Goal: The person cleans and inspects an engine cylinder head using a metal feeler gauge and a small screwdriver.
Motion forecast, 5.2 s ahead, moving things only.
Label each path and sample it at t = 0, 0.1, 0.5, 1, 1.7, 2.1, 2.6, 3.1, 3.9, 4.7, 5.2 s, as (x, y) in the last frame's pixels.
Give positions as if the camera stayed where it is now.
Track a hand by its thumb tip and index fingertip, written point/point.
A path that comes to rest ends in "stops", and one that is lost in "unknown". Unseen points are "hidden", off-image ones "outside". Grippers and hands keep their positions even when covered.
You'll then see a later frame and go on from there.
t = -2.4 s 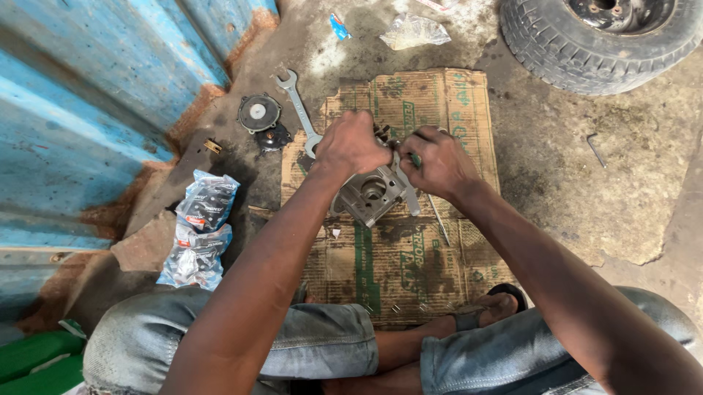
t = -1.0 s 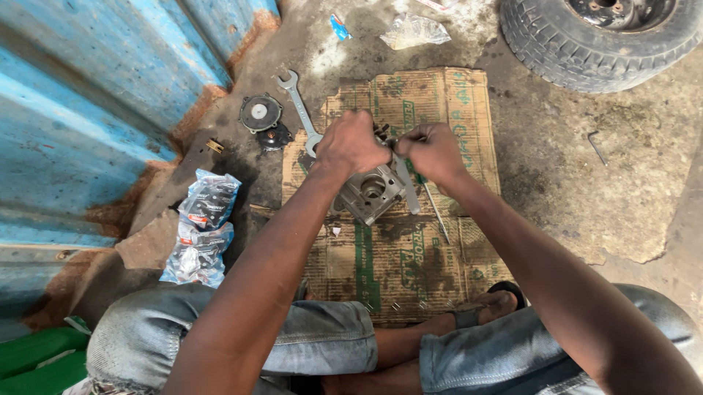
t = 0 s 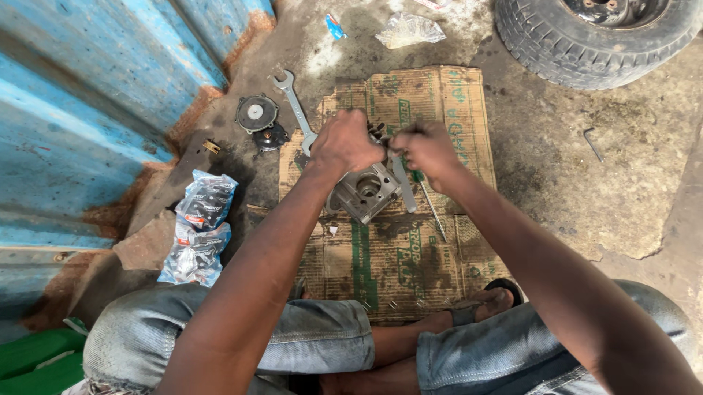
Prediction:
finned metal engine cylinder head: (362, 178) (363, 178) (361, 177) (363, 179) (363, 179) (366, 180) (365, 179) (364, 179) (360, 180) (347, 173) (351, 170)
left hand: (363, 157)/(357, 154) (365, 157)/(358, 153) (368, 154)/(358, 146) (371, 157)/(358, 146) (358, 159)/(357, 154) (366, 159)/(360, 153) (363, 161)/(359, 157) (365, 159)/(358, 148) (366, 158)/(357, 150) (371, 168)/(385, 120) (374, 156)/(346, 136)
right hand: (395, 142)/(397, 141) (392, 141)/(394, 144) (393, 144)/(393, 141) (398, 149)/(404, 146) (398, 149)/(399, 145) (402, 153)/(405, 148) (409, 152)/(402, 153) (407, 153)/(401, 152) (410, 149)/(393, 151) (401, 151)/(399, 143) (397, 143)/(399, 135)

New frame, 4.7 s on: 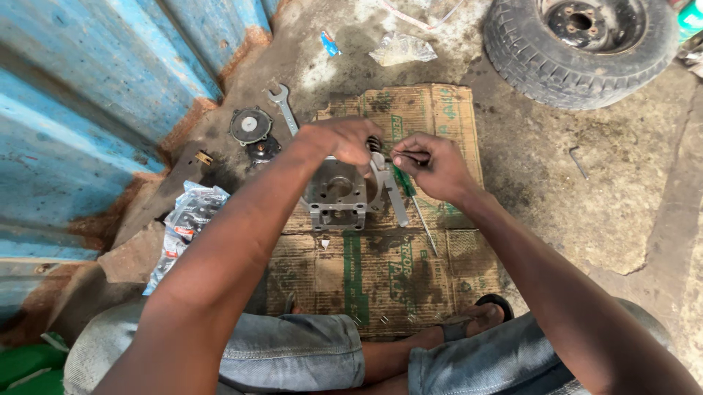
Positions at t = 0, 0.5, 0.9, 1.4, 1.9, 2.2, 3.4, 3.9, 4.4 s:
long flat silver metal blade: (394, 196) (394, 196) (394, 196) (394, 196) (394, 196) (394, 196) (394, 196) (386, 181) (405, 134)
short dark blade piece: (413, 156) (408, 150) (398, 151) (397, 143) (395, 145) (399, 144) hidden (440, 209) (440, 209)
left hand: (367, 180)/(381, 133) (370, 167)/(343, 147) (368, 172)/(344, 147) (370, 169)/(344, 150) (369, 170)/(345, 153) (370, 170)/(345, 151) (351, 198)/(346, 162) (356, 192)/(338, 164) (358, 192)/(342, 166)
right hand: (396, 164)/(394, 156) (392, 156)/(395, 148) (386, 156)/(383, 149) (382, 146)/(384, 135) (384, 145)/(386, 133) (385, 145)/(392, 125) (395, 204)/(409, 196) (409, 199)/(415, 191) (411, 154)/(409, 146)

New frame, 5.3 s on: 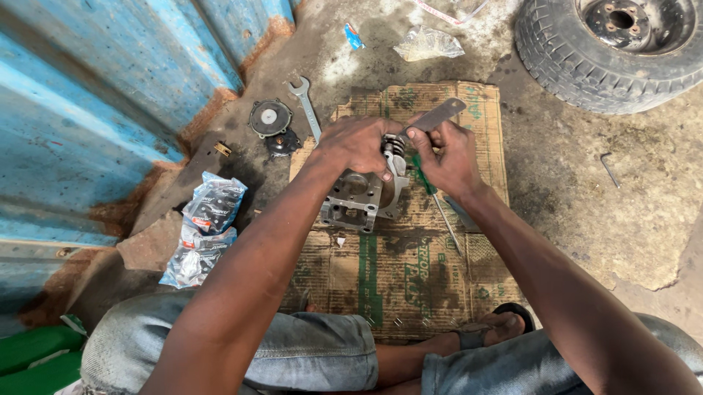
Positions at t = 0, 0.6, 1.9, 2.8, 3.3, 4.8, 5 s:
long flat silver metal blade: (433, 117) (428, 123) (415, 145) (417, 152) (423, 143) (397, 150) (399, 126)
left hand: (386, 185)/(403, 134) (386, 185)/(405, 136) (388, 186)/(388, 134) (388, 190)/(384, 141) (388, 191)/(386, 137) (384, 195)/(387, 152) (381, 195)/(382, 151)
right hand: (412, 132)/(415, 125) (412, 136)/(414, 129) (406, 143)/(406, 139) (411, 149)/(404, 146) (413, 152)/(412, 152) (400, 147)/(398, 144) (402, 142)/(405, 144)

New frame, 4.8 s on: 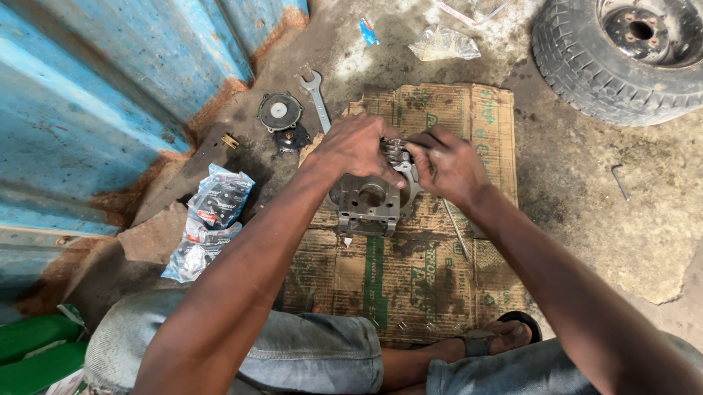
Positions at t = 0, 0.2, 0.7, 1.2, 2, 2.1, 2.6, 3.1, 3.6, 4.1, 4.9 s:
long flat silver metal blade: (431, 148) (429, 122) (425, 143) (441, 138) (440, 140) (435, 143) (430, 154) (435, 151) (452, 140) (421, 148) (439, 141)
right hand: (414, 146)/(411, 143) (415, 142)/(418, 144) (412, 147)/(409, 144) (419, 149)/(417, 148) (420, 147)/(419, 147) (418, 147)/(417, 147) (414, 156)/(411, 150) (418, 155)/(420, 156) (425, 151)/(424, 152) (417, 153)/(415, 153) (416, 152)/(421, 149)

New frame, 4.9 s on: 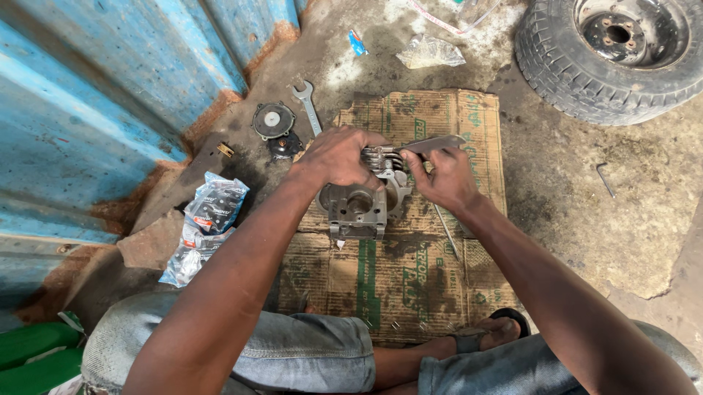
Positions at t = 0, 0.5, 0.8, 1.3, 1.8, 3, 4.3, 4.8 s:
finned metal engine cylinder head: (362, 191) (363, 191) (363, 192) (360, 193) (371, 173) stops
long flat silver metal blade: (428, 145) (432, 144) (417, 151) (446, 137) (455, 132) (437, 146) (444, 155) (426, 170)
left hand: (374, 195)/(387, 150) (380, 196)/(392, 146) (379, 196)/(392, 148) (362, 190)/(381, 155) (364, 173)/(385, 139) (386, 213)/(382, 155) stops
right hand: (406, 156)/(411, 153) (408, 154)/(408, 152) (403, 156)/(404, 154) (416, 159)/(417, 156) (427, 156)/(427, 156) (422, 161)/(416, 159) (429, 161)/(421, 164) (421, 168)/(411, 167)

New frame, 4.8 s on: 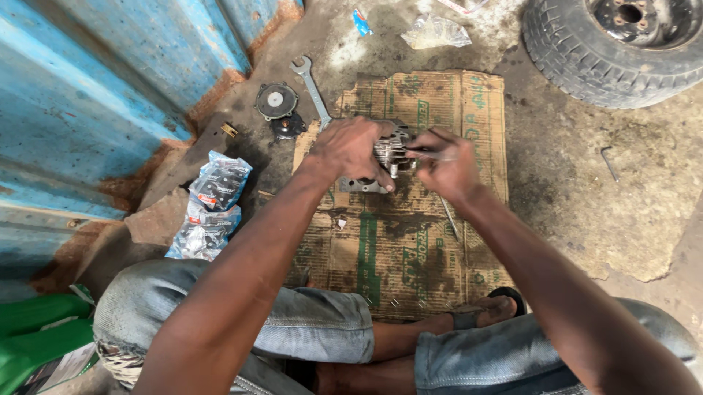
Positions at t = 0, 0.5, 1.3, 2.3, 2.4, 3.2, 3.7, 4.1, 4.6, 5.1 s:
long flat silver metal blade: (428, 155) (442, 135) (442, 130) (433, 130) (429, 135) (429, 149) (430, 149) (459, 98) (444, 103) (436, 106)
left hand: (387, 194)/(388, 140) (389, 194)/(390, 132) (391, 193)/(391, 134) (390, 190)/(385, 152) (392, 190)/(389, 132) (391, 189)/(386, 125) (392, 186)/(387, 130) (393, 192)/(384, 131) (394, 216)/(376, 161) (394, 213)/(384, 151)
right hand: (423, 152)/(413, 152) (424, 143)/(416, 145) (429, 142)/(421, 145) (426, 142)/(414, 144) (421, 144)/(411, 145) (424, 146)/(415, 145) (420, 142)/(415, 144) (436, 119)/(434, 119) (426, 133)/(427, 135) (419, 139)/(421, 143)

